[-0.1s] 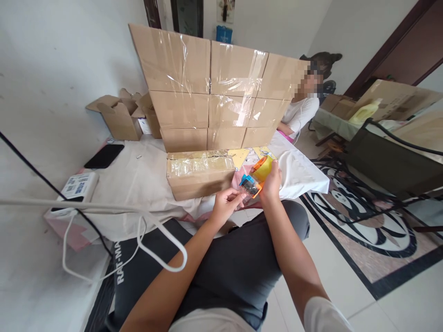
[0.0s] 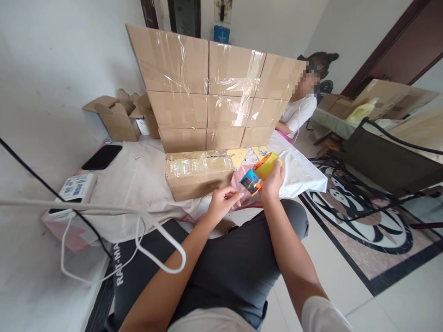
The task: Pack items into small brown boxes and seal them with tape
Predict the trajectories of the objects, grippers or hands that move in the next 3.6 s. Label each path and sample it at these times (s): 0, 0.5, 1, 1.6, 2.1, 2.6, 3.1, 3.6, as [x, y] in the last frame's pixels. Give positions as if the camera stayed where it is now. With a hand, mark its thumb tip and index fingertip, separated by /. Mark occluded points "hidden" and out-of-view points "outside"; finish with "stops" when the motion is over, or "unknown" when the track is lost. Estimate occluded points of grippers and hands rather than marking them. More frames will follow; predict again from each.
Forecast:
orange and blue tape dispenser with yellow roll: [260, 174] [251, 178] [260, 174] [259, 173] [281, 174] [259, 170] [261, 166] [261, 166]
strip of clear tape: hidden hidden hidden hidden [236, 191] [220, 178] [216, 174] [163, 152]
left hand: [244, 193]/[241, 197] [236, 197]/[236, 197] [243, 194]/[240, 197] [241, 196]/[239, 203] [231, 186]/[228, 194] [221, 179]/[217, 174] [215, 182]/[217, 170] [155, 172]/[157, 158]
right hand: [278, 159]/[269, 160] [271, 161]/[259, 167] [283, 161]/[270, 162] [283, 162]/[268, 161] [298, 163]/[285, 165] [268, 153]/[265, 159] [217, 175]/[216, 172] [169, 147]/[173, 150]

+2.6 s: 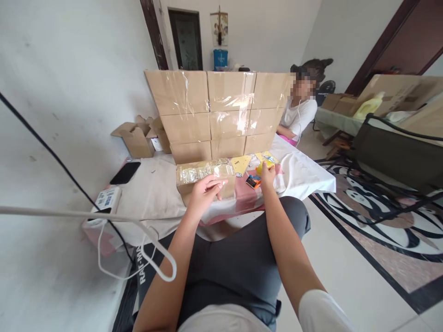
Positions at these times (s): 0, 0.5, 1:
strip of clear tape: [223, 183] [218, 179] [174, 164]
left hand: [223, 183]/[220, 179] [217, 186]/[219, 176] [168, 181]/[169, 170]
right hand: [266, 158]/[265, 164] [218, 179]/[218, 177] [178, 160]/[182, 161]

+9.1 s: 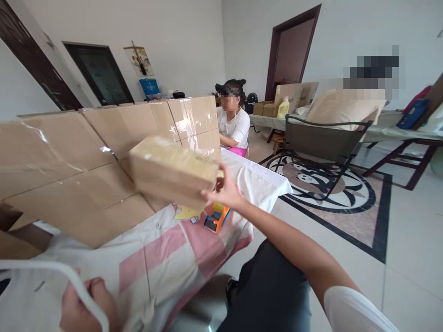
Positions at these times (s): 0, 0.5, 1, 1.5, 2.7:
small brown taped box with white sticker: [175, 174] [248, 168] [244, 163] [241, 158] [241, 158]
right hand: [202, 195]/[214, 162] [251, 181]/[267, 164] unknown

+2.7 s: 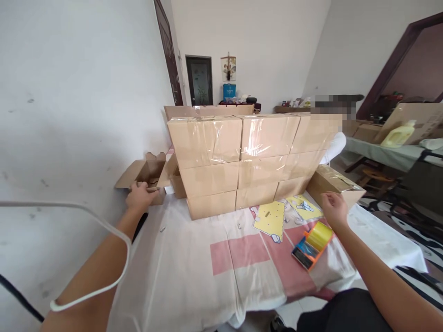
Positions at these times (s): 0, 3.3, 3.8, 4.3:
small brown box with torn flaps: [147, 180] [243, 241] stops
purple tissue pack: hidden [168, 179] [161, 185] [188, 195]
left hand: [159, 190]/[148, 190] [179, 189]/[171, 181] [156, 182]/[141, 183] [172, 193]/[170, 185]

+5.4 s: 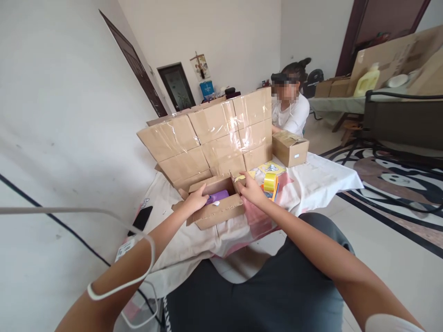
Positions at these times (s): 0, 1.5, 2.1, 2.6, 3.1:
left hand: [211, 195]/[209, 187] [170, 202]/[170, 198] [209, 219]/[202, 199] [203, 205]/[190, 195] [219, 210]/[217, 202]
right hand: [239, 183]/[238, 174] [238, 186]/[235, 190] [238, 185]/[237, 176] [243, 179]/[238, 185] [262, 182]/[268, 180]

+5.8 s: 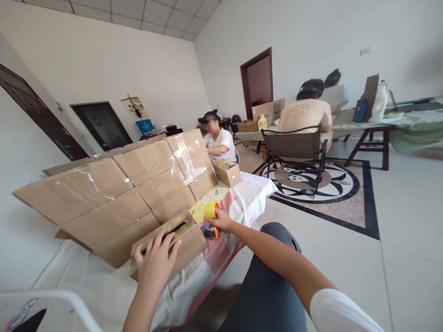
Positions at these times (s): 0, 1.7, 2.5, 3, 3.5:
orange and blue tape dispenser with yellow roll: hidden [210, 219] [213, 232] [219, 216] [216, 212]
left hand: [176, 241]/[174, 235] [174, 264]/[183, 259] [201, 228]/[194, 208] [211, 226]/[218, 225] [214, 227]/[219, 235]

